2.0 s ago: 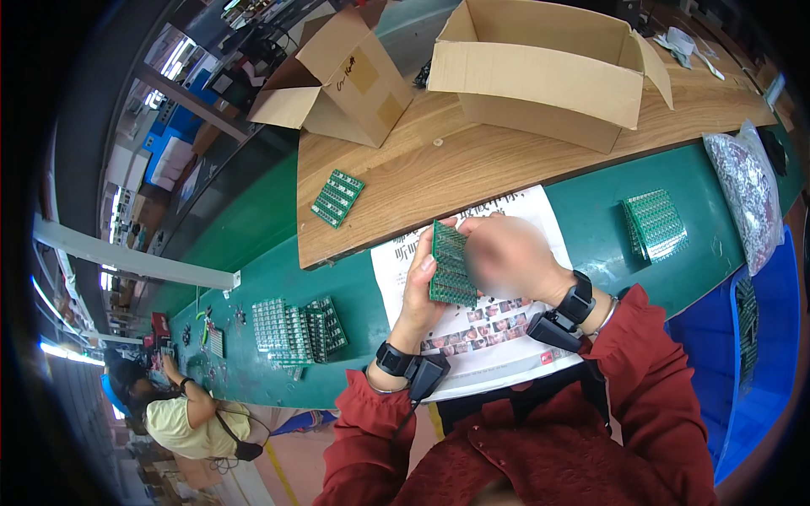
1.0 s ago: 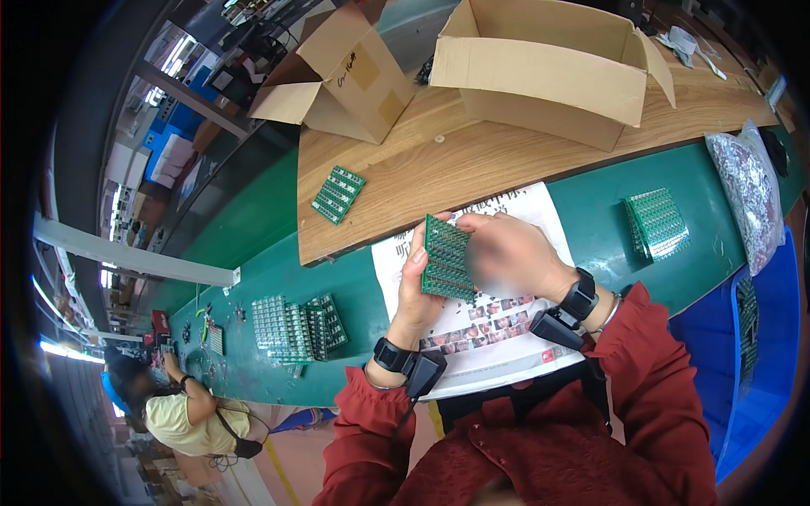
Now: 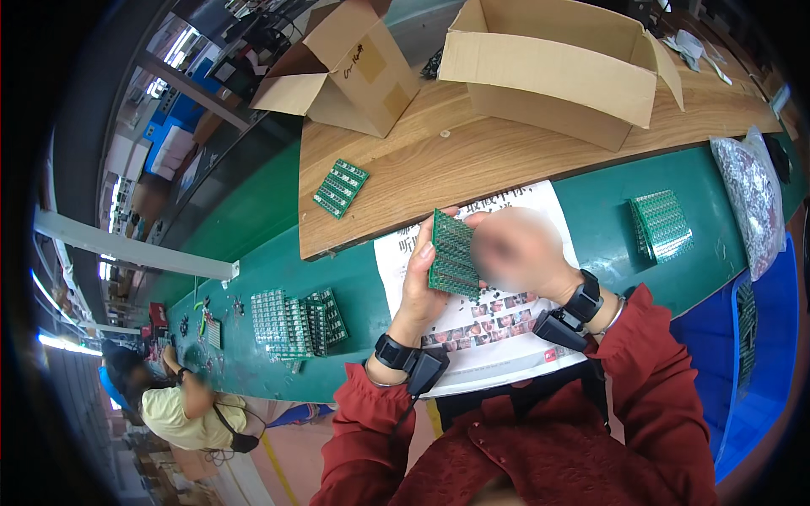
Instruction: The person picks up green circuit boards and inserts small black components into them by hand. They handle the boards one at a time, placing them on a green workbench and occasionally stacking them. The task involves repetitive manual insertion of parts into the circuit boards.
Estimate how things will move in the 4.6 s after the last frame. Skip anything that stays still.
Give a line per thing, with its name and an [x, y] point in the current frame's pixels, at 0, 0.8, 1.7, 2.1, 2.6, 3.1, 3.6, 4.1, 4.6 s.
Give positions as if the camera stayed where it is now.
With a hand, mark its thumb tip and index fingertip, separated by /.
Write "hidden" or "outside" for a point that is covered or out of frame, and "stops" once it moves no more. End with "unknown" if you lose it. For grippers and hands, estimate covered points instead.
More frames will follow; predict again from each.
left hand: [428, 244]/[451, 210] [443, 251]/[459, 212] stops

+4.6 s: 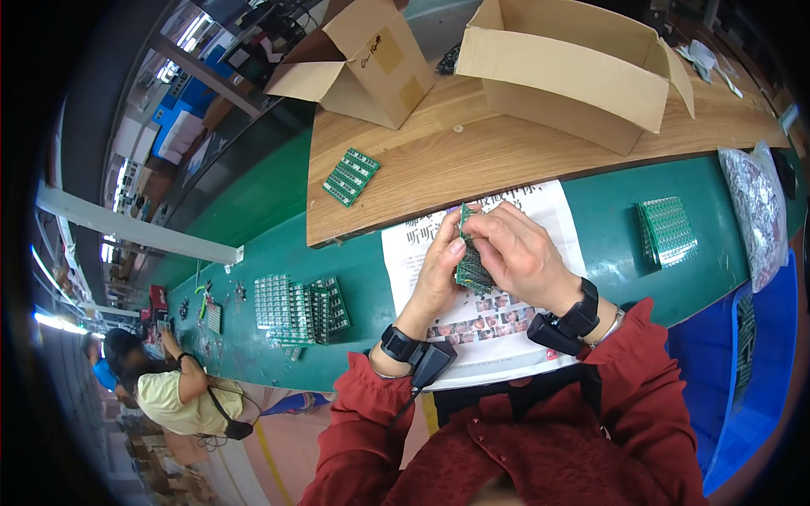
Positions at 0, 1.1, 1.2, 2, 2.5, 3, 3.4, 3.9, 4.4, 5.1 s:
green circuit board: [472, 254] [469, 251] [469, 251] [465, 250] [460, 247] [453, 243] [459, 246] [455, 245] [459, 246] [462, 250]
left hand: [457, 240]/[473, 207] [447, 233]/[466, 202] [449, 233]/[467, 203] [442, 231]/[466, 202] [432, 231]/[461, 204] [421, 226]/[456, 201] [429, 227]/[459, 202] [421, 226]/[453, 200] [427, 232]/[456, 201] [437, 235]/[459, 203]
right hand: [482, 239]/[471, 221] [491, 245]/[478, 221] [491, 246]/[477, 222] [495, 247]/[476, 217] [495, 250]/[479, 223] [500, 251]/[484, 222] [494, 249]/[478, 222] [492, 255]/[475, 223] [493, 258]/[481, 241] [493, 249]/[478, 227]

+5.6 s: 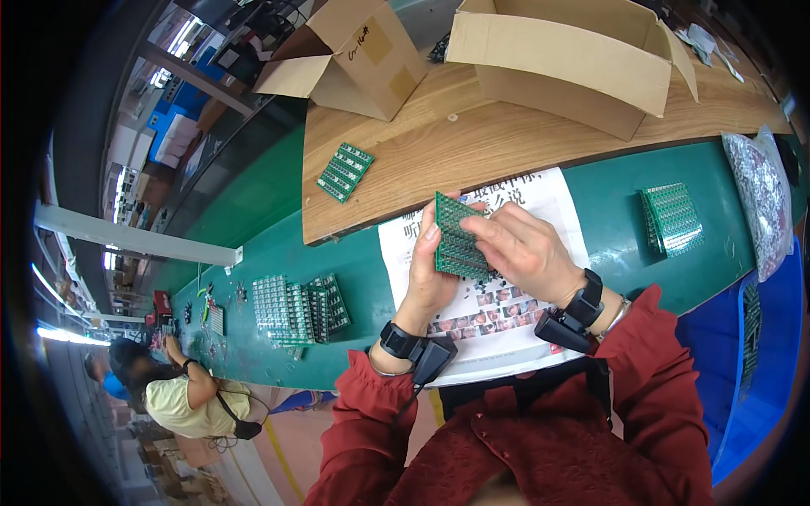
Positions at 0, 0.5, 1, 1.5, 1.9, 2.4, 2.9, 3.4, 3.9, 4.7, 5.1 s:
left hand: [433, 226]/[455, 193] [437, 228]/[454, 193] [446, 228]/[461, 193] [455, 231]/[468, 195] [457, 229]/[469, 193] [461, 233]/[466, 197] [444, 228]/[461, 192] [443, 226]/[463, 194] [436, 225]/[459, 193] [433, 222]/[459, 190] [416, 218]/[448, 192]
right hand: [490, 244]/[468, 219] [494, 248]/[476, 213] [489, 246]/[463, 219] [485, 243]/[464, 212] [495, 241]/[474, 203] [483, 244]/[451, 221] [478, 248]/[460, 212] [478, 259]/[449, 240] [480, 253]/[458, 214] [488, 251]/[466, 220] [495, 243]/[476, 209]

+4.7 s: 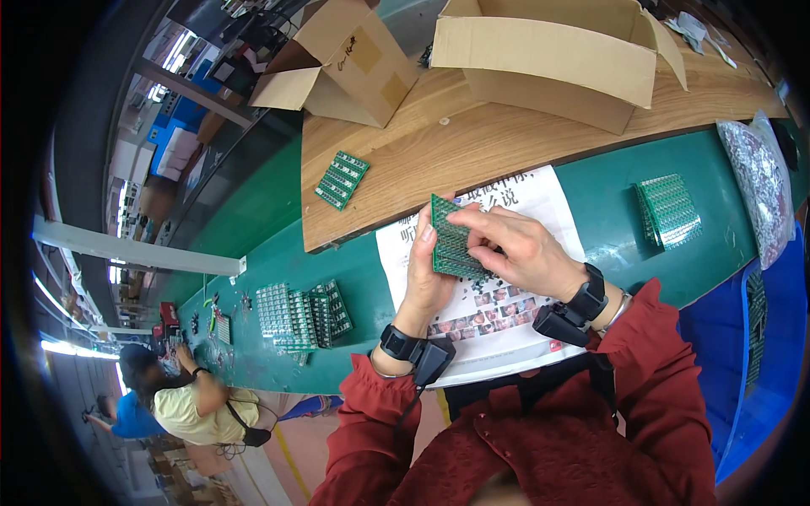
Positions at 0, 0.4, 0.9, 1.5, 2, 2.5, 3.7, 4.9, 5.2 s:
left hand: [426, 226]/[451, 194] [410, 223]/[442, 195] [412, 227]/[440, 196] [409, 222]/[435, 192] [408, 221]/[434, 192] [418, 225]/[438, 194] [438, 227]/[449, 196] [440, 223]/[453, 195] [416, 220]/[443, 194]
right hand: [482, 252]/[458, 222] [489, 244]/[467, 211] [489, 244]/[465, 216] [482, 257]/[463, 227] [483, 251]/[468, 233] [485, 249]/[467, 223] [473, 251]/[457, 232] [469, 264]/[437, 261] [476, 240]/[454, 217]

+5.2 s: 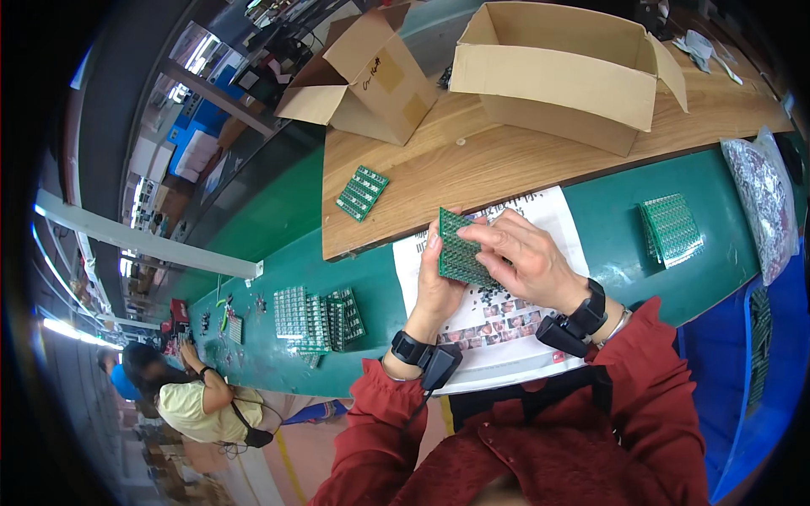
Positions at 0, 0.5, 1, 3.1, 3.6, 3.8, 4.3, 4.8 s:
left hand: [432, 233]/[459, 210] [438, 237]/[456, 210] [431, 238]/[454, 209] [420, 234]/[448, 208] [410, 232]/[443, 207] [413, 234]/[444, 207] [416, 234]/[446, 206] [420, 233]/[443, 207]
right hand: [487, 254]/[468, 231] [473, 275]/[450, 259] [482, 263]/[464, 238] [485, 267]/[466, 247] [487, 269]/[469, 246] [485, 268]/[472, 251] stops

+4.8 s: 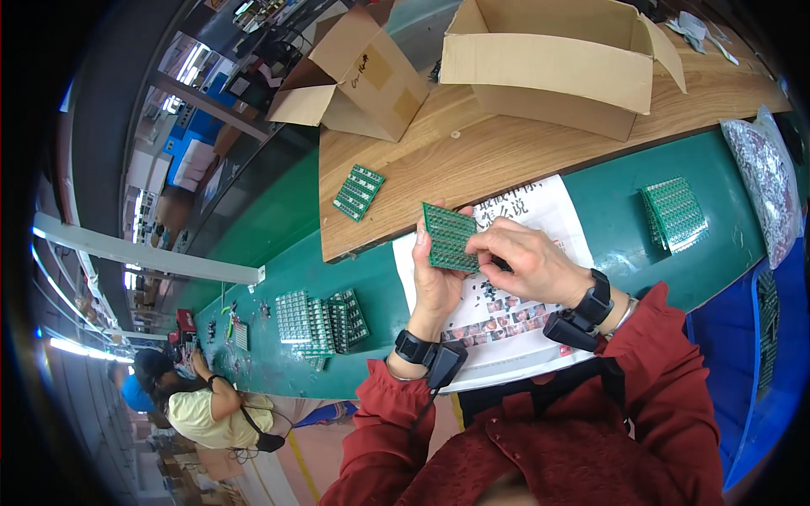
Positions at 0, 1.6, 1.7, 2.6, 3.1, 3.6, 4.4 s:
green circuit board: [451, 239] [457, 237] [457, 237] [476, 225] [483, 222] [475, 225] [689, 210]
left hand: [418, 230]/[441, 202] [437, 230]/[449, 202] [439, 231]/[449, 201] [428, 243]/[437, 203] [456, 234]/[458, 215] [456, 234]/[462, 218] [481, 244]/[481, 216]
right hand: [491, 265]/[475, 245] [486, 262]/[469, 237] [485, 263]/[467, 238] [493, 251]/[484, 208] [513, 207]/[504, 184] [488, 254]/[489, 173] [702, 247]/[679, 173]

